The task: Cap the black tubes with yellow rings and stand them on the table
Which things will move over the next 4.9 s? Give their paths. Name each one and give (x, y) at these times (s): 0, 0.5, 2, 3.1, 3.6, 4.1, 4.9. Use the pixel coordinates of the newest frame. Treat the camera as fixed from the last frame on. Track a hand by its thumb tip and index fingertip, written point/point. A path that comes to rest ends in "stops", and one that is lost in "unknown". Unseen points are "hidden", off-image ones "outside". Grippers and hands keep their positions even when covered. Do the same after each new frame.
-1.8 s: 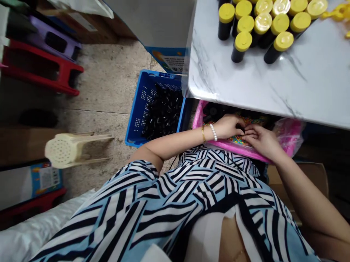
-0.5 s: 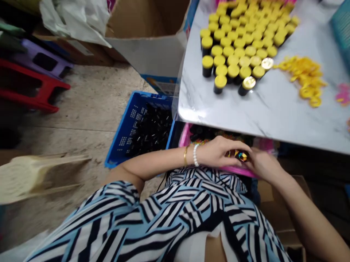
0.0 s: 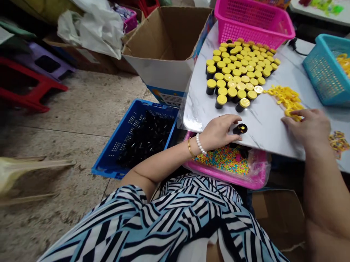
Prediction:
black tube: (240, 129) (240, 130) (237, 131) (260, 106) stops
yellow ring cap: (296, 116) (258, 135) (243, 129) (266, 102) (263, 101) stops
left hand: (240, 136)/(241, 122) (243, 136)/(242, 127) (249, 132)/(248, 125) (217, 151)/(219, 151) (220, 154)/(222, 150) (222, 162)/(226, 165) (225, 165)/(225, 170)
right hand: (288, 114)/(295, 111) (252, 148)/(256, 136) (248, 128)/(252, 128) (260, 109)/(270, 102) (260, 109)/(262, 103) (259, 109)/(262, 101) unknown

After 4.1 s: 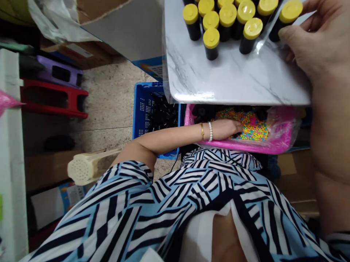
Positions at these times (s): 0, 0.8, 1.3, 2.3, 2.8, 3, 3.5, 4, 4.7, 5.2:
black tube: hidden hidden (246, 128) (240, 82) (242, 87) (246, 89) (251, 92) (245, 107) (238, 126) (242, 123)
yellow ring cap: hidden hidden hidden outside (294, 67) (294, 66) (298, 65) (272, 71) (266, 75) (266, 77)
left hand: (234, 131)/(240, 134) (238, 134)/(239, 138) (243, 134)/(255, 121) (245, 90)/(245, 69) (242, 94)/(251, 87) (247, 107)/(257, 98) (244, 104)/(257, 102) (239, 114)/(254, 100) (236, 131)/(243, 131) (240, 130)/(253, 119)

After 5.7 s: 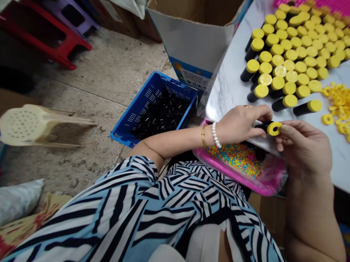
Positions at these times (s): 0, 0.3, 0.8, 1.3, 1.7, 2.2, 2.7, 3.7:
black tube: (264, 127) (262, 127) (263, 135) (260, 127) (261, 129) (266, 129) (240, 105) (252, 102)
yellow ring cap: (275, 129) (273, 127) (269, 133) (270, 128) (269, 129) (272, 127) (249, 101) (259, 97)
left hand: (265, 130)/(271, 121) (266, 133)/(272, 125) (278, 123)/(279, 126) (273, 135)/(274, 128) (273, 138)/(269, 127) (275, 137)/(273, 123) (252, 113)/(248, 103) (235, 163)/(231, 163)
right hand: (279, 128)/(281, 126) (275, 123)/(280, 125) (272, 124)/(279, 124) (285, 128)/(277, 124) (273, 123)/(268, 123) (269, 130)/(269, 122) (278, 116)/(275, 114) (261, 162)/(263, 157)

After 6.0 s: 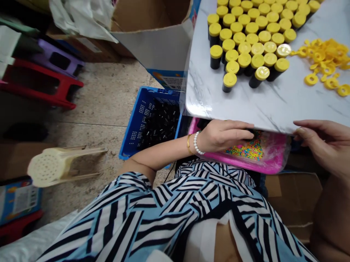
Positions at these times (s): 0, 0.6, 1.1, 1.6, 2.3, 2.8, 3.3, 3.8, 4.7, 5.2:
black tube: (252, 135) hidden hidden (228, 142) (258, 108) (250, 106) (252, 104) (250, 109) (241, 106) (242, 103)
yellow ring cap: hidden hidden hidden hidden (343, 88) (329, 93) (291, 101) (257, 107) (251, 103) (250, 102)
left hand: (243, 143)/(249, 139) (237, 148)/(235, 145) unknown
right hand: (299, 133)/(299, 120) (236, 148)/(233, 145) unknown

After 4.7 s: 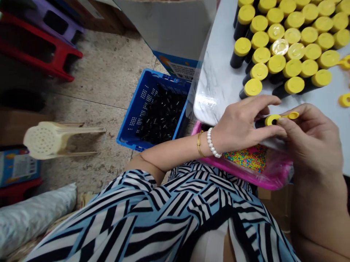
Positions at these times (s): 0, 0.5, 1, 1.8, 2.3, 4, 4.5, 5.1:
black tube: (261, 123) (261, 121) (266, 127) (267, 126) (250, 163) (310, 93) (339, 111) (339, 111)
yellow ring cap: (273, 121) (272, 124) (274, 125) (277, 126) (263, 162) (322, 86) (342, 98) (342, 98)
left hand: (286, 128)/(279, 111) (279, 114)/(275, 123) (280, 119)/(283, 125) (270, 132)/(272, 128) (259, 173)/(255, 157) (215, 141)/(211, 137) (227, 146)/(234, 142) (235, 151)/(245, 148)
right hand: (277, 119)/(284, 120) (273, 120)/(277, 120) unknown

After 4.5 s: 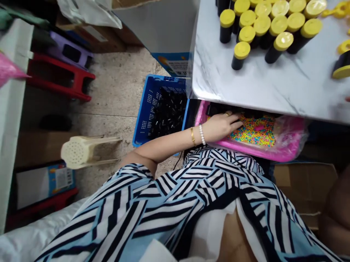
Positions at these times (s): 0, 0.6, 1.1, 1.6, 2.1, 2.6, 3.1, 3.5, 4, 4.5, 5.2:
black tube: (342, 63) (342, 63) (332, 54) (322, 51) (311, 48) stops
yellow ring cap: (345, 48) (345, 48) outside (341, 38) (330, 34) stops
black tube: hidden (243, 127) (241, 130) (240, 132) (258, 125) (274, 79) (274, 81) (272, 82) (262, 85) (264, 85) (267, 86)
yellow ring cap: hidden hidden hidden hidden outside outside (293, 97) (282, 82) (275, 83) (282, 84) (276, 82)
left hand: (231, 125)/(238, 122) (241, 131)/(251, 127) (237, 131)/(239, 130) (237, 136)/(246, 133) (253, 136)/(264, 128) (277, 89)/(280, 76) (272, 94)/(277, 81) (277, 91)/(273, 82) (282, 85)/(274, 79) (275, 68)/(286, 83) (280, 79)/(288, 71)

